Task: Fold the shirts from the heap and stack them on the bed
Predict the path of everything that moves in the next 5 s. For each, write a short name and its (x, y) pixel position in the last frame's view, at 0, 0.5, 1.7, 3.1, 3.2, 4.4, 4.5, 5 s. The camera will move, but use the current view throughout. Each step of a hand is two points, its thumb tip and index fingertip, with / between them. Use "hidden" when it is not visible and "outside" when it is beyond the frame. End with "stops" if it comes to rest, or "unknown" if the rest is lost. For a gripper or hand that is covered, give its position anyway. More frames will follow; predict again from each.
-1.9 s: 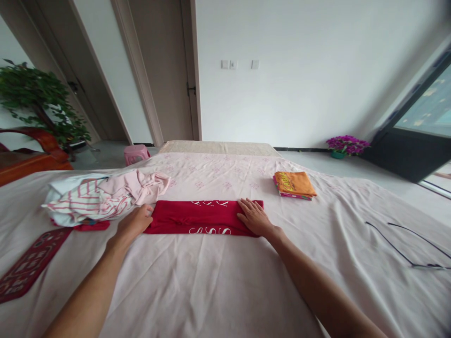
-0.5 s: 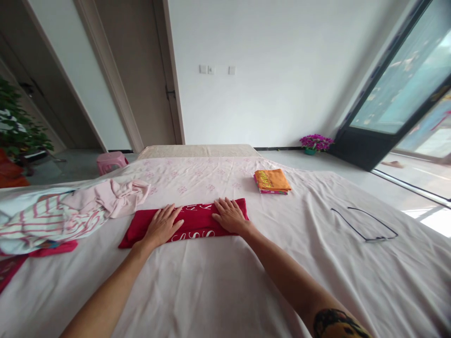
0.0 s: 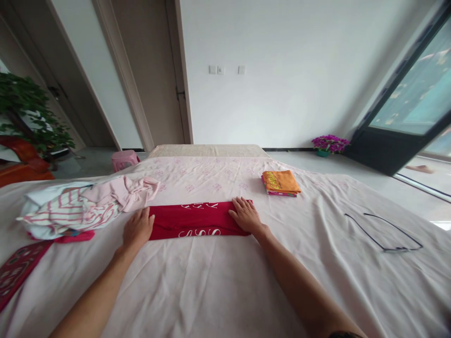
red shirt with white lettering: (192, 221) (194, 220) (217, 218) (215, 218) (215, 218) (210, 220) stops
left hand: (152, 216)/(149, 208) (153, 216)/(150, 218) (199, 202)/(202, 202) unknown

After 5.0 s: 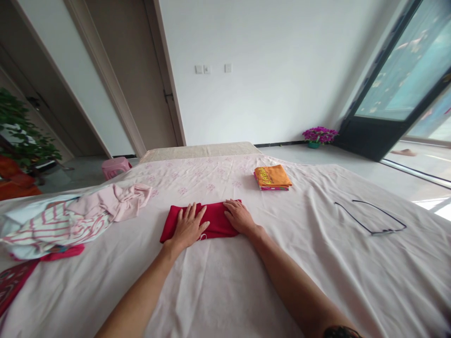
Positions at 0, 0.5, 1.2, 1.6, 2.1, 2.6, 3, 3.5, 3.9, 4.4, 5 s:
red shirt with white lettering: (204, 221) (203, 222) (219, 215) (222, 217) (224, 217) (225, 219) (221, 219) (219, 221) (215, 221) stops
left hand: (208, 224)/(207, 209) (178, 222)/(176, 217) (206, 209)/(205, 195) (224, 206)/(220, 198) (222, 211)/(220, 200) (225, 214)/(226, 204) (212, 214)/(206, 204) (225, 228)/(221, 211) (224, 223)/(227, 213) (209, 215)/(212, 213) (228, 225)/(227, 210)
right hand: (226, 212)/(222, 204) (211, 221)/(210, 205) (208, 229)/(205, 224) (224, 198)/(220, 205) (230, 210)/(227, 203) (229, 217)/(227, 206) (233, 216)/(232, 203) (235, 218)/(230, 207) (243, 211)/(239, 208) (233, 209)/(232, 204) (237, 216)/(226, 215)

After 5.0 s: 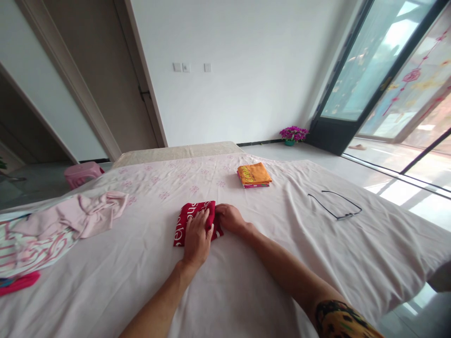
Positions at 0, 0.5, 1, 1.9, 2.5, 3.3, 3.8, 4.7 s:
left hand: (212, 226)/(211, 210) (189, 218)/(197, 207) (193, 221)/(192, 208) (184, 239)/(188, 233) (182, 239)/(189, 238) (198, 217)/(201, 208) (195, 216)/(193, 205) (199, 219)/(201, 209)
right hand: (221, 215)/(211, 215) (199, 208)/(199, 196) (200, 223)/(200, 207) (204, 236)/(198, 229) (211, 239)/(204, 236) (201, 214)/(200, 202) (206, 219)/(204, 207) (204, 217)/(203, 205)

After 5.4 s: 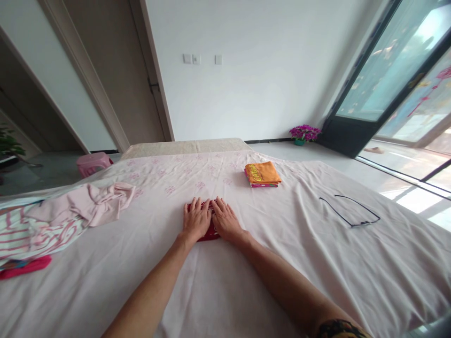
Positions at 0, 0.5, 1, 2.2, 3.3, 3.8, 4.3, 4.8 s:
red shirt with white lettering: (209, 220) (209, 219) (209, 218) (261, 162) (259, 170) stops
left hand: (210, 211)/(209, 200) (207, 215)/(206, 204) (195, 211)/(197, 201) (187, 207)/(190, 201) (189, 207)/(193, 203) stops
right hand: (215, 216)/(212, 202) (216, 208)/(219, 207) (207, 210)/(210, 208) (267, 157)/(267, 158) (256, 166)/(254, 160) (262, 168)/(259, 163) (268, 179)/(261, 169) (266, 175)/(261, 170)

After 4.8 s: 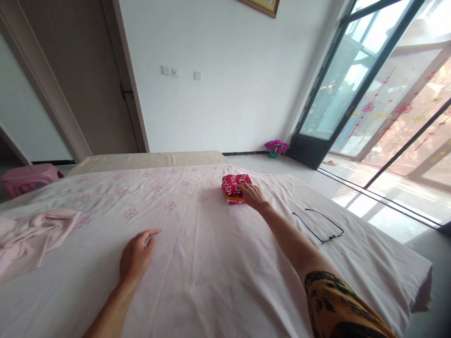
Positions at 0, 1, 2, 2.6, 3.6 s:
right hand: (242, 192)/(237, 186) (250, 195)/(240, 185) (230, 198)/(229, 182) (237, 196)/(231, 184) (240, 193)/(233, 183)

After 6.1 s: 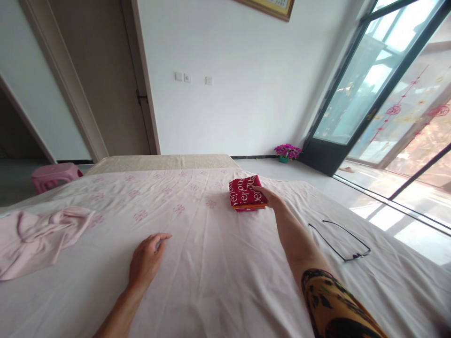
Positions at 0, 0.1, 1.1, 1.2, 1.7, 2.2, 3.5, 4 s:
red shirt with white lettering: (246, 191) (245, 191) (236, 194) (235, 195) (235, 196) hidden (236, 196) (236, 196)
stack of folded orange and pink shirts: (249, 207) (248, 207) (238, 210) (235, 213) stops
right hand: (250, 188)/(250, 192) (250, 189)/(249, 191) (242, 187)/(244, 186) (240, 184)/(242, 179) (225, 195)/(223, 190) unknown

